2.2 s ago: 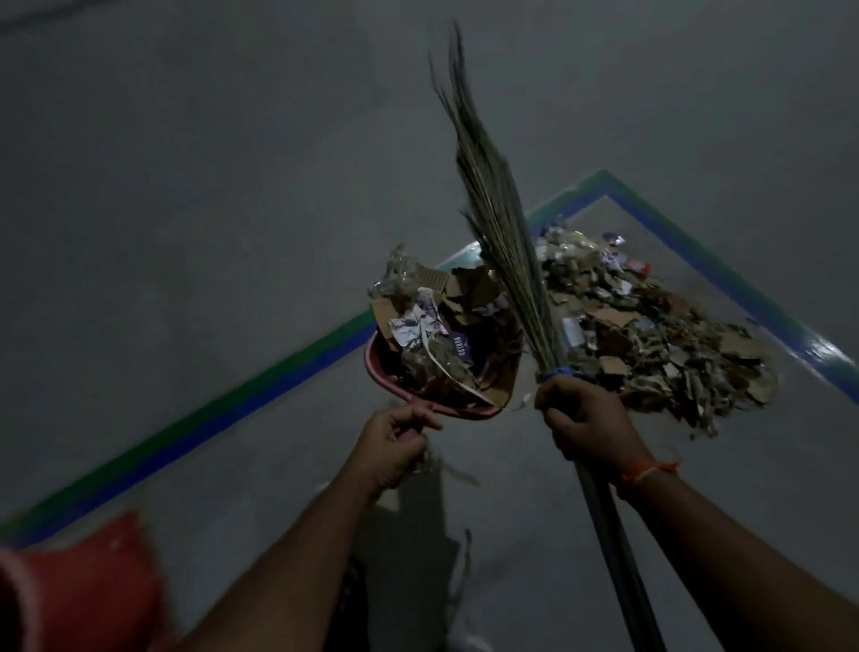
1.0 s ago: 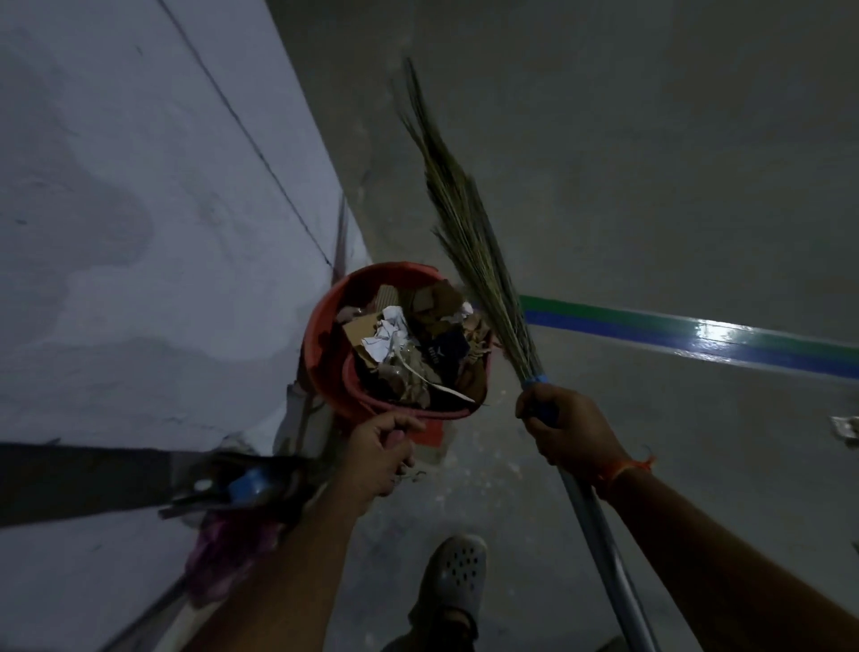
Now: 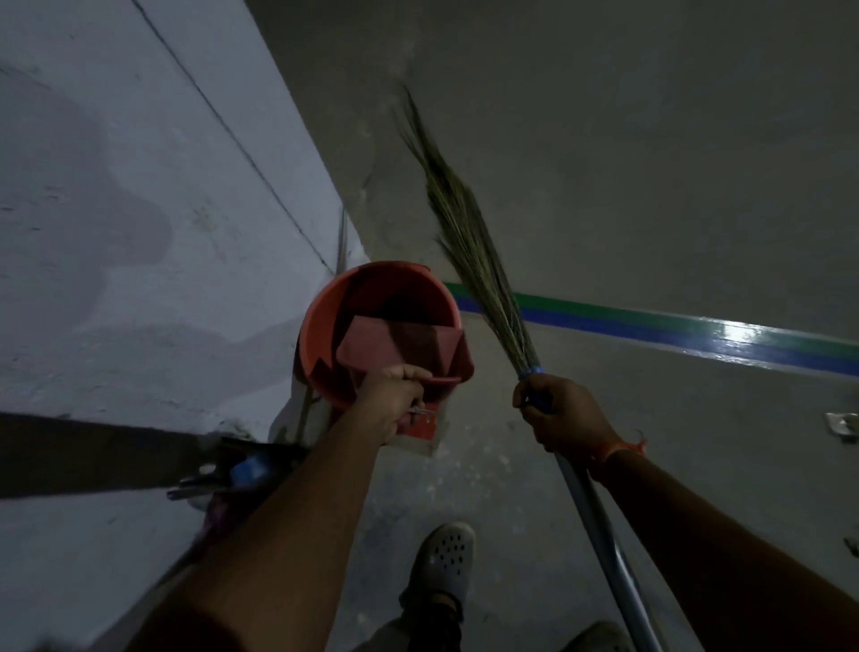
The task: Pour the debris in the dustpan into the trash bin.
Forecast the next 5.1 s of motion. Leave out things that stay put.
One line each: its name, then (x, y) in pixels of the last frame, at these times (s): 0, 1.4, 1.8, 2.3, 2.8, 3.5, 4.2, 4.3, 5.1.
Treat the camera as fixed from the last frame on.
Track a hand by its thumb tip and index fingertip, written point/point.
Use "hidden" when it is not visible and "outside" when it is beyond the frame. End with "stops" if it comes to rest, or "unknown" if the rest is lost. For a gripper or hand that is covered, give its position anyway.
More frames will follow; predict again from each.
red plastic dustpan: (403, 354) outside outside outside outside outside outside outside (499, 405)
grass broom with grey handle: (529, 368) outside outside outside outside outside outside outside (651, 506)
cardboard and paper debris: hidden outside outside outside outside outside outside outside (506, 393)
left hand: (414, 397)/(429, 385) (836, 421)/(848, 428) (846, 403)/outside (858, 425)/outside outside outside outside outside (466, 490)/(489, 475)
right hand: (529, 406)/(520, 406) outside outside outside outside outside outside outside (656, 555)/(660, 565)

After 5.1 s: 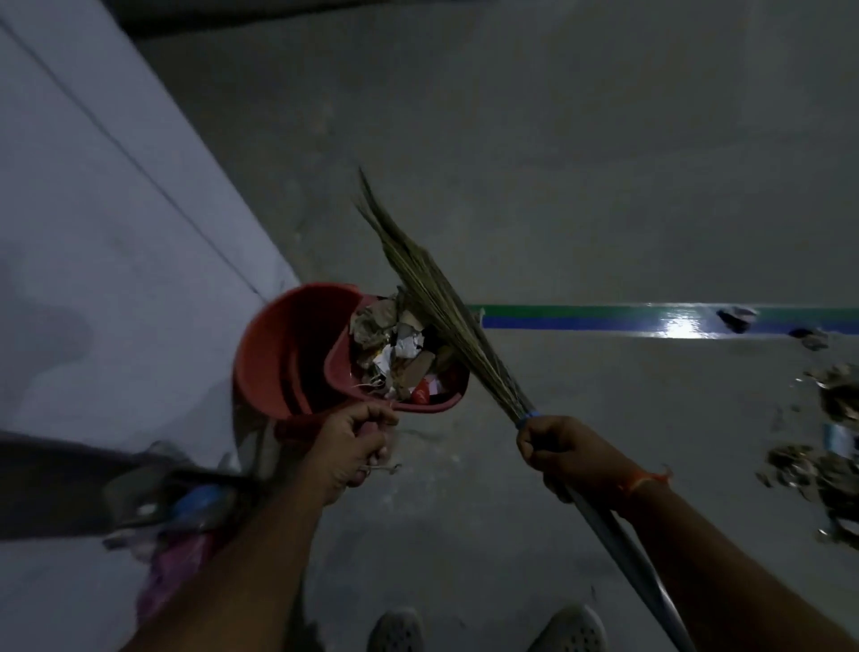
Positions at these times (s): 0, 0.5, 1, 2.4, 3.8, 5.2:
red plastic dustpan: (397, 363) (249, 388) (230, 388) (444, 409) (668, 386) (804, 357)
grass broom with grey handle: (523, 417) (369, 397) (387, 407) (526, 450) (777, 464) outside
cardboard and paper debris: (400, 350) (242, 376) (245, 381) outside stops
left hand: (378, 443)/(395, 423) (262, 419)/(279, 408) (275, 417)/(280, 413) (463, 458)/(472, 453) (664, 429)/(682, 426) (772, 378)/(790, 386)
right hand: (535, 458)/(532, 459) (383, 427)/(371, 429) (401, 438)/(387, 440) (537, 482)/(531, 480) (763, 484)/(763, 479) outside

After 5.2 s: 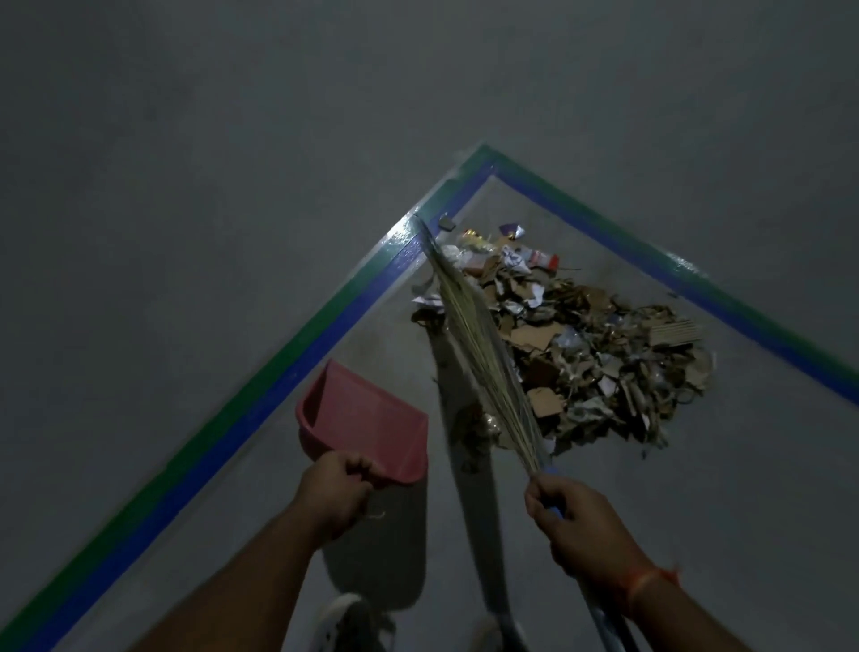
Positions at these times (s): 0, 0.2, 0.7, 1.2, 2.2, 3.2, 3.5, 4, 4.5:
red plastic dustpan: (364, 425) (382, 413) (407, 365) (425, 355) (433, 356) (447, 338) (450, 336) (426, 400) outside
grass broom with grey handle: (541, 468) (560, 431) (548, 341) (549, 386) (533, 403) (552, 383) (549, 373) (564, 467) outside
cardboard and paper debris: (577, 343) (577, 343) (577, 343) (431, 308) (434, 316) (448, 295) (450, 294) (425, 342) (186, 534)
left hand: (352, 496)/(376, 487) (362, 472)/(385, 466) (371, 389)/(388, 388) (392, 378)/(409, 372) (408, 378)/(424, 372) (426, 373)/(439, 365) (427, 376)/(440, 368) (403, 486)/(426, 473) outside
right hand: (537, 506)/(542, 520) (559, 467)/(559, 476) (539, 359)/(536, 362) (553, 408)/(551, 414) (532, 424)/(531, 428) (553, 405)/(553, 409) (548, 394)/(545, 399) (561, 511)/(558, 519) outside

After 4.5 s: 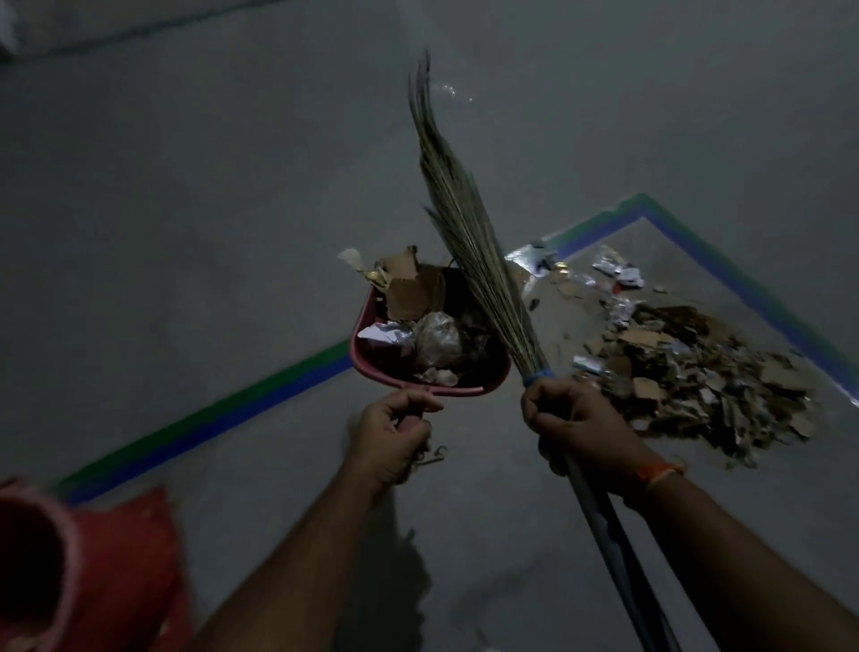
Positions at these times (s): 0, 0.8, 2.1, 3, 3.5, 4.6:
red plastic dustpan: (431, 343) outside outside outside outside (354, 257)
grass broom with grey handle: (537, 374) outside outside outside outside (457, 317)
cardboard and paper debris: (423, 323) outside outside stops
left hand: (421, 434)/(438, 412) outside outside outside outside (370, 308)/(383, 299)
right hand: (534, 417)/(533, 424) outside outside outside outside (458, 346)/(452, 345)

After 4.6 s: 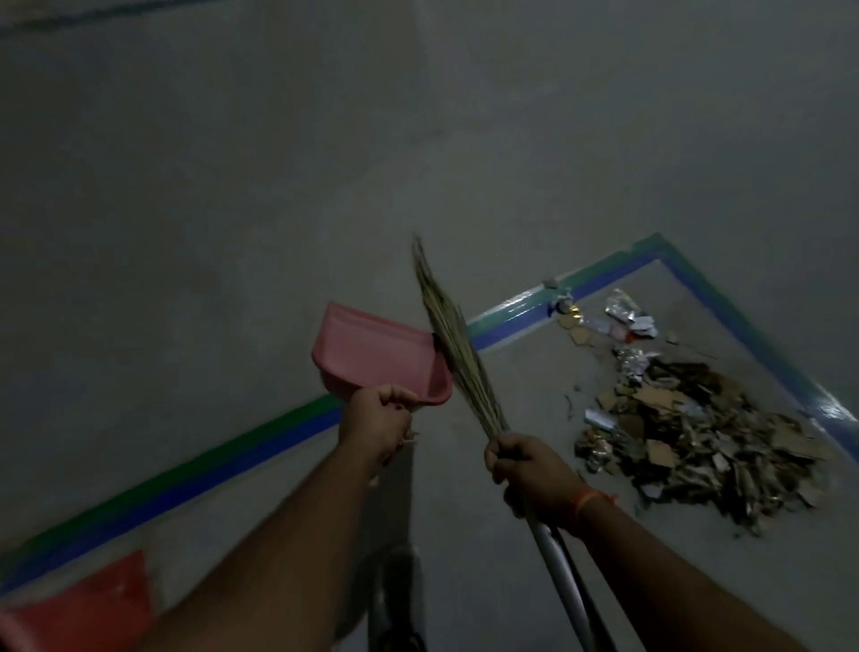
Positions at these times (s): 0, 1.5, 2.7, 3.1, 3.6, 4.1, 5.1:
red plastic dustpan: (381, 356) (550, 400) (584, 461) (594, 456) (586, 439) (592, 432) (601, 431)
grass broom with grey handle: (498, 434) (597, 518) (686, 555) (696, 579) (695, 507) (688, 542) (679, 521)
cardboard and paper debris: (698, 430) (698, 430) (698, 430) (621, 423) (621, 409) (601, 410) (607, 393)
left hand: (399, 418)/(415, 408) (525, 444)/(544, 450) (550, 480)/(564, 484) (566, 468)/(580, 473) (550, 445)/(562, 449) (559, 436)/(573, 438) (572, 445)/(586, 446)
right hand: (499, 469)/(495, 472) (577, 542)/(578, 542) (669, 568)/(666, 569) (684, 596)/(677, 600) (685, 522)/(679, 525) (682, 564)/(677, 566) (666, 540)/(661, 543)

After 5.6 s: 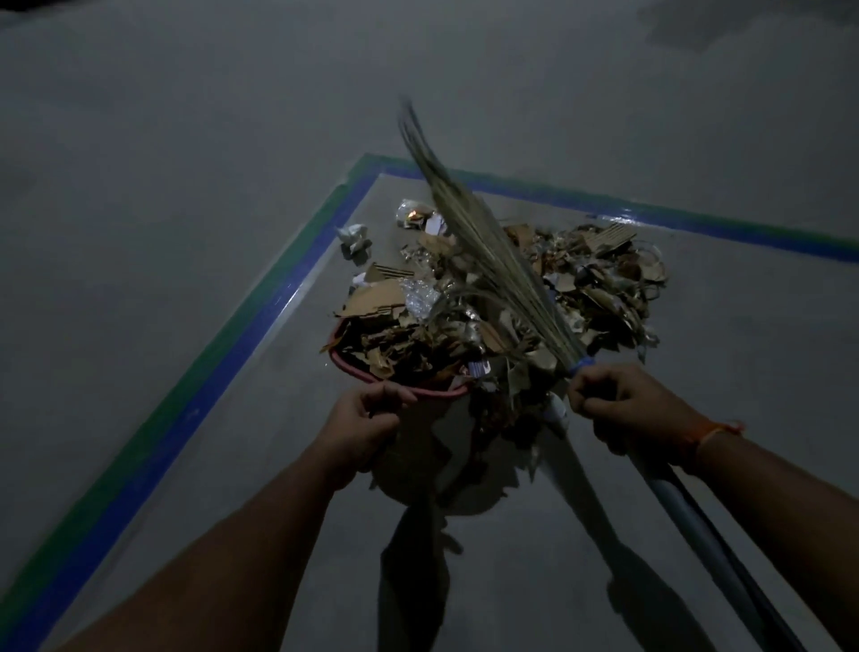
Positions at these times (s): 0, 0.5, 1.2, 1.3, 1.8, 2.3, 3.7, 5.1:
red plastic dustpan: (403, 356) (273, 355) hidden hidden hidden hidden hidden (284, 298)
grass broom with grey handle: (578, 364) (717, 255) hidden hidden hidden hidden hidden (434, 353)
cardboard and paper debris: (407, 329) (267, 266) hidden hidden hidden hidden hidden hidden
left hand: (391, 427)/(410, 409) (209, 628)/(298, 538) unknown
right hand: (584, 406)/(580, 411) (735, 389)/(761, 407) unknown

